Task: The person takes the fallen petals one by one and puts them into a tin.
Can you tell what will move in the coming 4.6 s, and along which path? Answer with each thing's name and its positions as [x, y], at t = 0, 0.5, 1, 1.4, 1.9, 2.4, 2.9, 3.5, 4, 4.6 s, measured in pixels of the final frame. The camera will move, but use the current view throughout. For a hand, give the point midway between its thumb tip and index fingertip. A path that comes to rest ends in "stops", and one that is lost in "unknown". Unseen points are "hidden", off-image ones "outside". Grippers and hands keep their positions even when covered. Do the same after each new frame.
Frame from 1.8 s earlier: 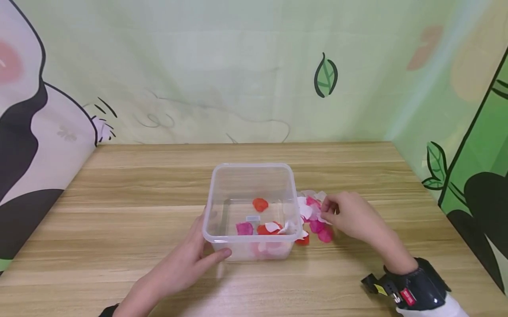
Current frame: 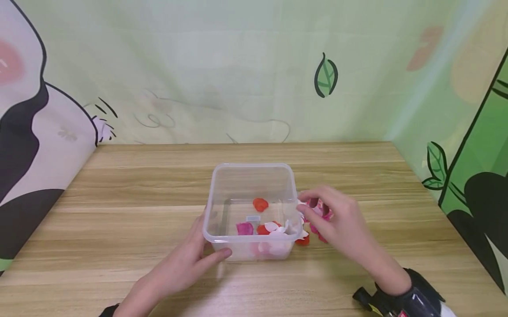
pale pink petal: hidden hidden hidden hidden hidden [316, 216] [309, 201] [289, 214] [270, 227] [270, 227]
right hand: [291, 202] [306, 196] [307, 212] [306, 214] [304, 221] [307, 217] [304, 201] [288, 210] [296, 202] [319, 225]

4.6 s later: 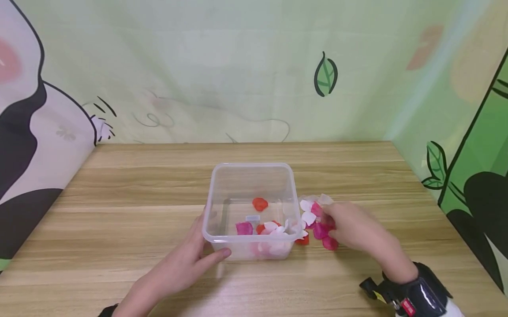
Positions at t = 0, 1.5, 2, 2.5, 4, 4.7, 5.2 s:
magenta petal: hidden [327, 218] [317, 192] [295, 202] [229, 235] stops
bright pink petal: hidden hidden hidden hidden hidden [335, 229] [332, 217]
right hand: [319, 225] [321, 212] [314, 194] [298, 203] [322, 233] [327, 218] [327, 206]

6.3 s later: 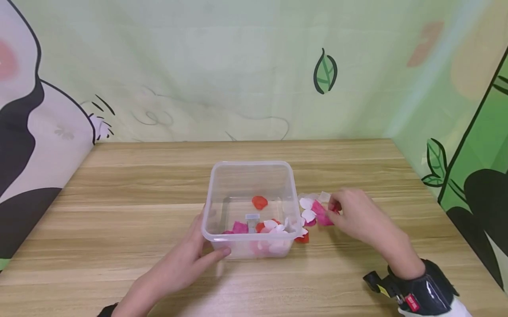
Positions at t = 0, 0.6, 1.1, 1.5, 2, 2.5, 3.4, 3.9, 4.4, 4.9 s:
bright pink petal: [325, 217] [319, 193] [289, 214] [272, 230] stops
magenta petal: hidden [320, 224] [320, 224] [320, 224] [320, 224] [318, 224] [310, 191] [289, 212] [281, 229] [281, 229]
right hand: [321, 210] [311, 194] [287, 212] [297, 199] [311, 206] [314, 217] [305, 192] [287, 208] [307, 189] [320, 208]

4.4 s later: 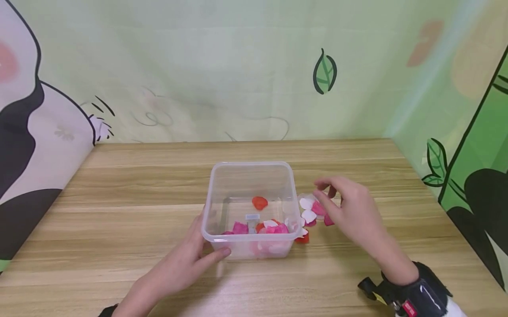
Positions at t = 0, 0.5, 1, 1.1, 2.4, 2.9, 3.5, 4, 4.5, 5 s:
magenta petal: [329, 220] [329, 220] [327, 220] [327, 219] [298, 204] [281, 229] stops
right hand: [306, 189] [320, 208] [321, 216] [322, 215] [292, 203] [284, 207] [321, 189] [323, 206] [325, 212] [322, 201]

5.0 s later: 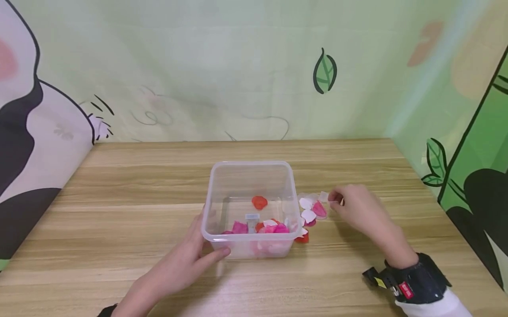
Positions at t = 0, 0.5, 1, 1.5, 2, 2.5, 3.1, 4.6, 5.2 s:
translucent pale pink petal: [326, 204] [312, 198] [290, 219] [286, 224] [283, 228] stops
bright pink petal: [319, 210] [319, 210] [319, 210] [319, 210] [319, 210] [318, 208] [322, 204] [278, 214] [278, 214]
right hand: [322, 200] [306, 195] [283, 212] [280, 212] [311, 188] [313, 205] [318, 200] [290, 206] [303, 212]

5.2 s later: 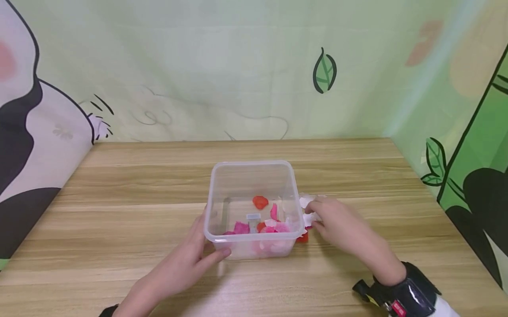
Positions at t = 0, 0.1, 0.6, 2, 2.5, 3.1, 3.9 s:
white petal: [310, 218] [309, 219] [311, 224] [313, 225] [314, 221] [310, 196] [274, 222]
right hand: [303, 212] [304, 214] [304, 222] [306, 221] [310, 217] [307, 196] [292, 202]

